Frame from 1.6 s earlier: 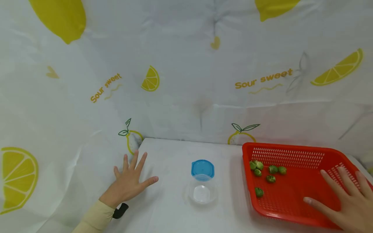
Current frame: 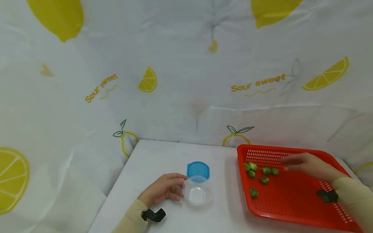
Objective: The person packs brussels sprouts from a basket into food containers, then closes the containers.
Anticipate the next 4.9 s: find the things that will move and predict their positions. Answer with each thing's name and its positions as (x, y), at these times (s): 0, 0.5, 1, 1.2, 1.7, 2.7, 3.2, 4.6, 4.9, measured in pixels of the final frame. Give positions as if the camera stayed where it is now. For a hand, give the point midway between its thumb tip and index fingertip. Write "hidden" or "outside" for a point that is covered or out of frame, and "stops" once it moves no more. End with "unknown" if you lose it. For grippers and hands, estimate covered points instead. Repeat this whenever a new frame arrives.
light green brussels sprout: (275, 172) (275, 172) (275, 172) (275, 171) (275, 172) (279, 171) (275, 171) (192, 182) (191, 184)
right hand: (288, 166) (283, 168) (281, 170) (282, 171) (280, 171) (285, 170) (280, 172) (195, 183) (195, 185)

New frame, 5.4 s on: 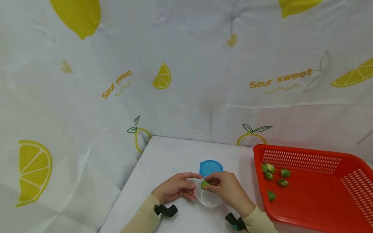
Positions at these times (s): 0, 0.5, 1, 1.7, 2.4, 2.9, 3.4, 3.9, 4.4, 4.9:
light green brussels sprout: (205, 185) (204, 198) stops
dark green brussels sprout: (272, 195) (272, 195) (272, 195) (272, 195) (272, 195) (270, 196) (271, 196) (273, 191) (285, 176) (246, 174)
right hand: (208, 187) (209, 187) (212, 187) (282, 181) (276, 194) (276, 195) (275, 195) (279, 191) (290, 179) (251, 176)

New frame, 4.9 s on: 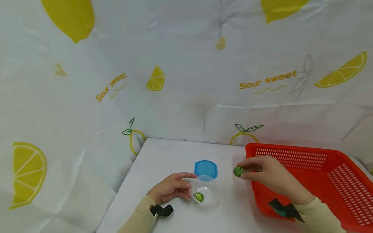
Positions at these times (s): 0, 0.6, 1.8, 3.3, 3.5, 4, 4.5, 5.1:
dark green brussels sprout: (238, 172) (206, 178) (202, 184) (209, 191) stops
right hand: (244, 174) (211, 180) (206, 186) (205, 184) (210, 182) (260, 164) (282, 165) (283, 169)

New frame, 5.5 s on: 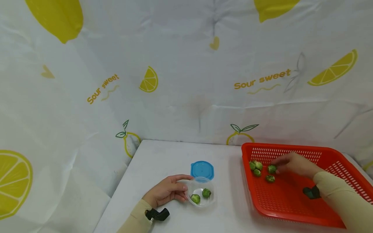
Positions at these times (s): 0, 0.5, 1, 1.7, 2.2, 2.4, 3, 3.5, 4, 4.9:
round green brussels sprout: (272, 169) (272, 169) (273, 169) (268, 168) (243, 170) (231, 173) (204, 179) (199, 182) stops
right hand: (279, 169) (278, 169) (280, 169) (274, 169) (250, 172) (238, 175) (210, 180) (204, 184) stops

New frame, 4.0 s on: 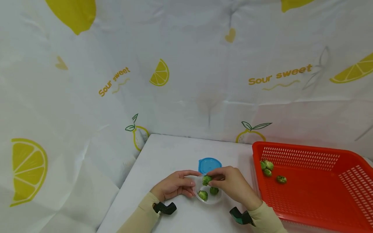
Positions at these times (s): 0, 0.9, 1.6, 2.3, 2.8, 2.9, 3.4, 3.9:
right hand: (212, 182) (211, 183) (213, 183) (272, 169) (291, 174) (290, 176) (288, 179) (288, 179)

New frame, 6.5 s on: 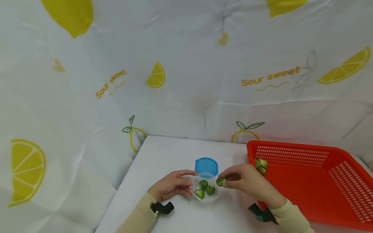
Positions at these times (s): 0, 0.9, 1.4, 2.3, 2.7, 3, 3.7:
mottled green brussels sprout: (221, 182) (208, 190) (208, 191) (209, 197) stops
right hand: (226, 183) (212, 192) (212, 193) (212, 193) (233, 178) (260, 164) (275, 162)

